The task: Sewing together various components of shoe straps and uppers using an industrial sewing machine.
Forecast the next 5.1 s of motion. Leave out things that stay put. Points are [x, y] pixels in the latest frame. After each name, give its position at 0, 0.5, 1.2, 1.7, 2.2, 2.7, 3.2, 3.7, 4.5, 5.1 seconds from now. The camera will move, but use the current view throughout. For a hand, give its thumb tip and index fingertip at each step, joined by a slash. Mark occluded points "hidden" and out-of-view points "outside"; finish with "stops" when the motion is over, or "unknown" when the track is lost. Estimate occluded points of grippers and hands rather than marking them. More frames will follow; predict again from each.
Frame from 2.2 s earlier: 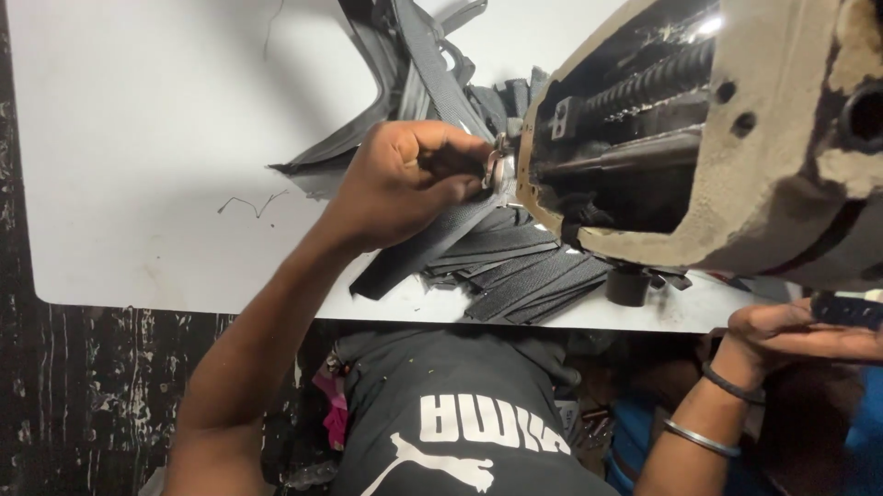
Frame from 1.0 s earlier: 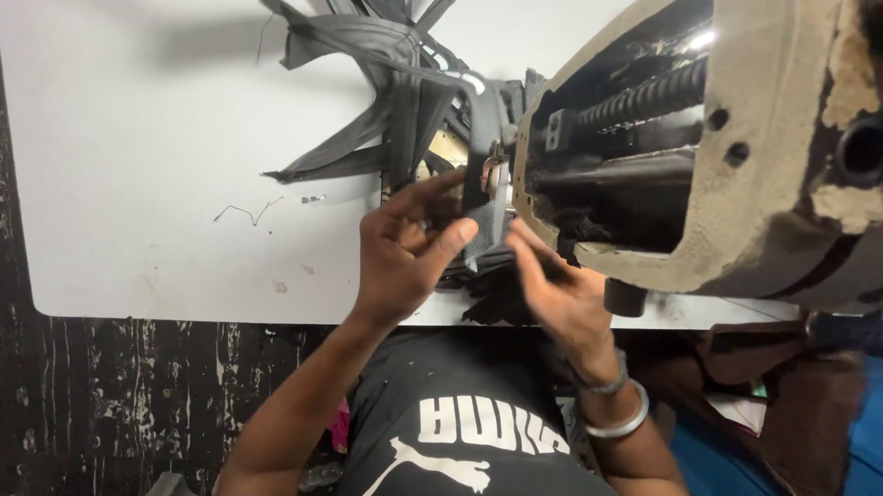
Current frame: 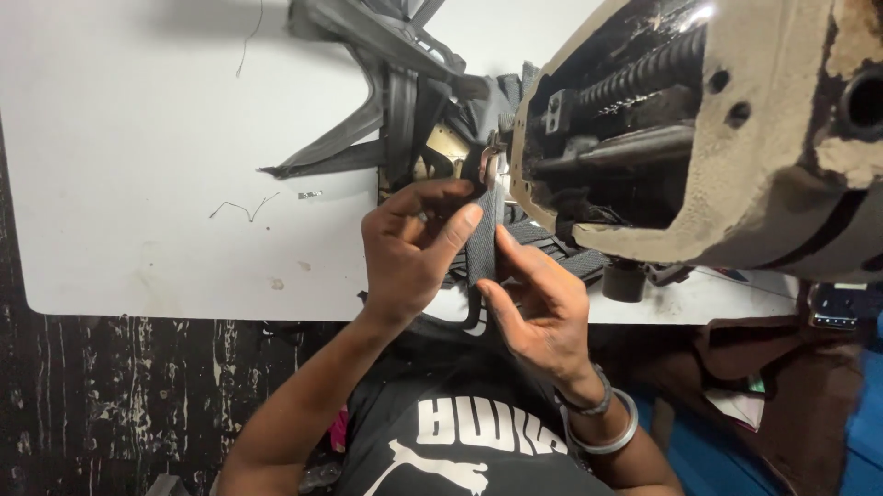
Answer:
black V-shaped sandal strap: [479, 269] [475, 252] [474, 137] [471, 166] [463, 186] [463, 187] [464, 199] [471, 160] [451, 105] [365, 103]
left hand: [469, 214]/[467, 191] [466, 240]/[461, 222] [472, 157]/[459, 145] [476, 195]/[477, 173] [470, 162]/[476, 148] [467, 170]/[481, 151] [459, 193]/[480, 165] [469, 213]/[457, 163] [464, 213]/[458, 162] [470, 221]/[466, 206]
right hand: [482, 287]/[499, 228] [466, 294]/[485, 242] [526, 237]/[512, 197] [560, 235]/[565, 233] [857, 308]/[865, 314] [793, 280]/[875, 307] [855, 312]/[872, 304] [462, 274]/[485, 225] [587, 233]/[605, 223] [485, 289]/[501, 234]

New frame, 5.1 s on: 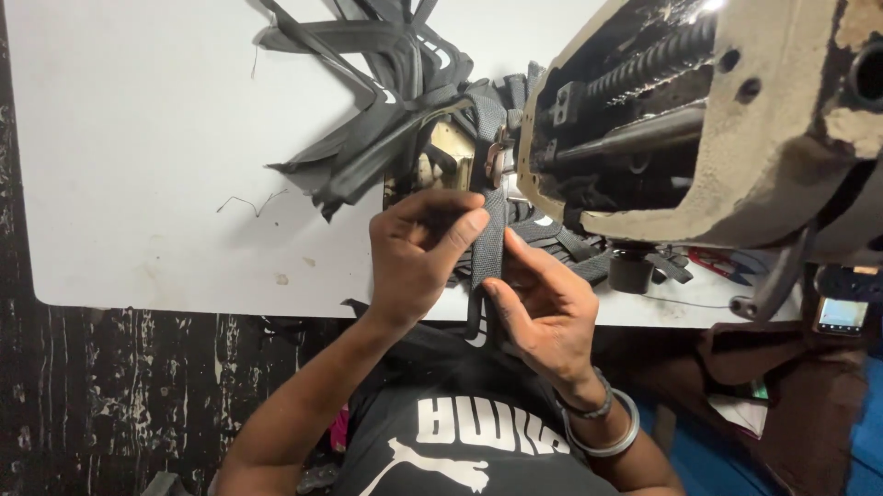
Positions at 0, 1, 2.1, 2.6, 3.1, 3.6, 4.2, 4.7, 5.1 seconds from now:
black V-shaped sandal strap: [484, 269] [471, 253] [476, 137] [476, 161] [467, 174] [471, 188] [479, 152] [470, 100] [437, 86]
left hand: [477, 218]/[473, 203] [468, 207]/[464, 183] [471, 163]/[476, 154] [476, 191]/[473, 165] [468, 159]/[482, 140] [464, 183]/[487, 150] [468, 230]/[456, 178] [464, 235]/[458, 184] [462, 177]/[449, 134]
right hand: [490, 286]/[507, 232] [462, 271]/[490, 213] [535, 227]/[508, 177] [565, 234]/[567, 217] [731, 257]/[819, 257] [858, 309]/[857, 317] [470, 275]/[486, 239] [535, 230]/[545, 218] [533, 257]/[579, 230]

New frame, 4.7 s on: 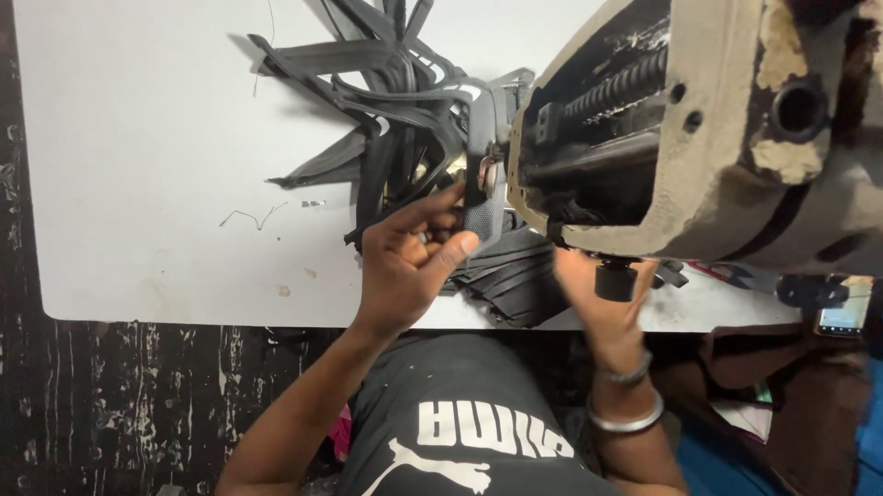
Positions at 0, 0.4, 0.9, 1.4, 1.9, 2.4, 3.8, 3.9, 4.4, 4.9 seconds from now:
black V-shaped sandal strap: [472, 110] [439, 97] [430, 122] [430, 122] [430, 122] hidden hidden hidden hidden hidden
black V-shaped sandal strap: hidden hidden [478, 270] [471, 257] [480, 232] [478, 145] [463, 193] [464, 192] [467, 195] [477, 158]
left hand: [468, 241]/[461, 191] [465, 184]/[452, 143] [477, 215]/[474, 192] [467, 224]/[467, 196] [466, 234]/[464, 223] [473, 167]/[472, 162] [468, 176]/[474, 156] [470, 173]/[476, 153] [473, 180]/[481, 154] [464, 235]/[456, 192]
right hand: [537, 235]/[547, 223] [536, 261]/[581, 234] [479, 295]/[501, 234] [460, 292]/[489, 231] [484, 260]/[488, 228] [530, 237]/[509, 192] [863, 307]/outside [846, 294]/outside [746, 296]/[805, 304] [466, 276]/[484, 240]

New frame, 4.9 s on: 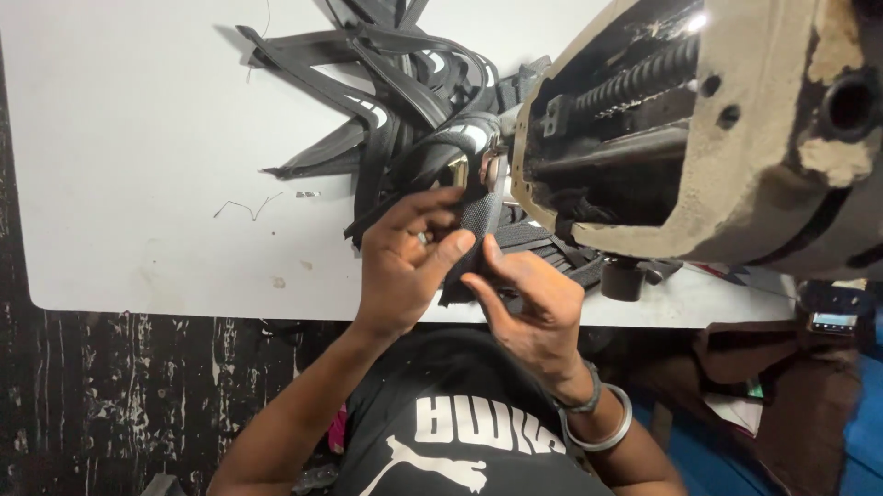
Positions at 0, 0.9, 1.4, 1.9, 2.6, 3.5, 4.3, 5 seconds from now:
black V-shaped sandal strap: [480, 158] [483, 95] [439, 111] hidden hidden hidden hidden hidden
black V-shaped sandal strap: hidden [522, 294] [473, 273] [476, 256] [488, 142] [478, 177] [470, 188] [479, 165]
left hand: [465, 237]/[457, 192] [468, 186]/[458, 141] [467, 202]/[470, 178] [466, 242]/[465, 223] [473, 168]/[468, 160] [473, 208]/[467, 178] [462, 190]/[480, 165] [466, 225]/[456, 181]
right hand: [467, 279]/[486, 243] [532, 274]/[563, 247] [478, 282]/[495, 227] [462, 296]/[486, 238] [518, 236]/[509, 201] [554, 242]/[566, 226] [806, 294]/[878, 287] [472, 281]/[487, 243]

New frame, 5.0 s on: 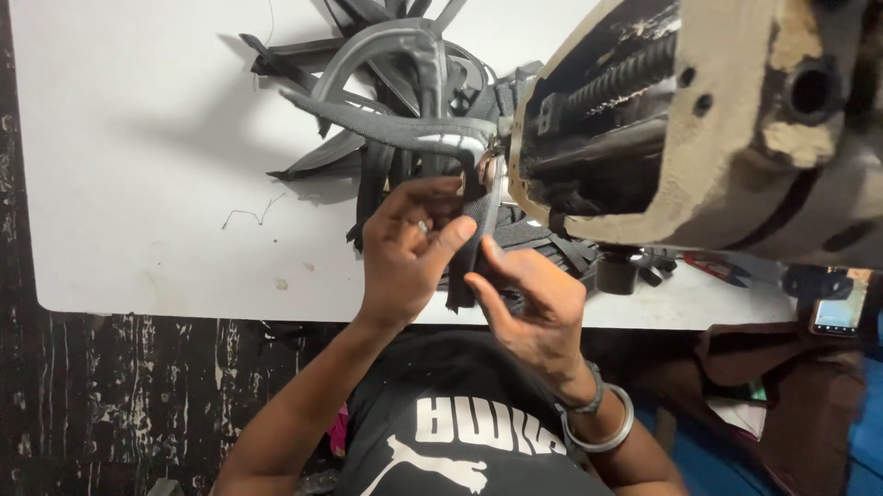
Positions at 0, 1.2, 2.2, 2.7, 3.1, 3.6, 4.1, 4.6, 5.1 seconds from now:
black V-shaped sandal strap: [477, 158] [432, 56] [432, 56] [432, 56] hidden hidden hidden hidden hidden
black V-shaped sandal strap: hidden [506, 302] [468, 255] [476, 236] [475, 143] [469, 165] [474, 179] [466, 188] [469, 186]
left hand: [466, 223]/[456, 180] [488, 251]/[478, 228] [463, 223]/[462, 192] [458, 238]/[461, 225] [462, 166]/[457, 162] [466, 183]/[473, 171] [466, 179]/[467, 155] [466, 172]/[484, 152] [471, 186]/[473, 149]
right hand: [472, 278]/[486, 240] [513, 283]/[521, 256] [458, 279]/[489, 213] [475, 263]/[490, 213] [496, 229]/[495, 193] [540, 249]/[530, 231] [673, 268]/[697, 253] [774, 295]/[872, 333] [594, 257]/[650, 243]

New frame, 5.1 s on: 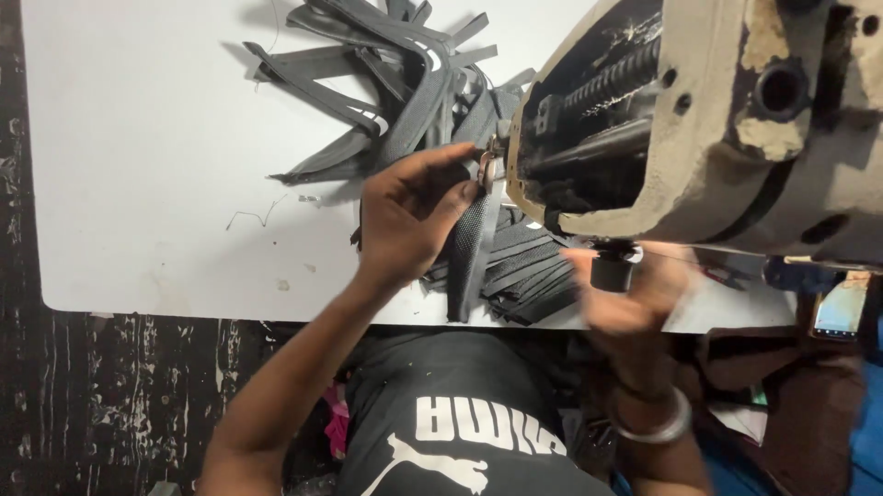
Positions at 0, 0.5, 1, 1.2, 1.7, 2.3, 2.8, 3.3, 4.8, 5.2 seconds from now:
black V-shaped sandal strap: [472, 193] [474, 166] [479, 108] [482, 95] [469, 110] [469, 110] hidden hidden hidden hidden
black V-shaped sandal strap: hidden hidden hidden hidden [514, 243] [476, 271] [471, 259] [478, 226] [467, 189] [473, 191]
left hand: [474, 193]/[476, 156] [463, 243]/[457, 198] [468, 186]/[466, 133] [469, 166]/[466, 124] [506, 261]/[504, 249] [469, 219]/[466, 192] [466, 234]/[466, 210] [461, 226]/[459, 215] [472, 168]/[480, 147] [469, 191]/[485, 166]
right hand: [595, 263]/[650, 249] [470, 277]/[480, 247] [505, 268]/[511, 242] [550, 249]/[557, 236] [563, 235]/[571, 227] [477, 282]/[498, 223] [459, 294]/[487, 228] [483, 257]/[488, 223] unknown

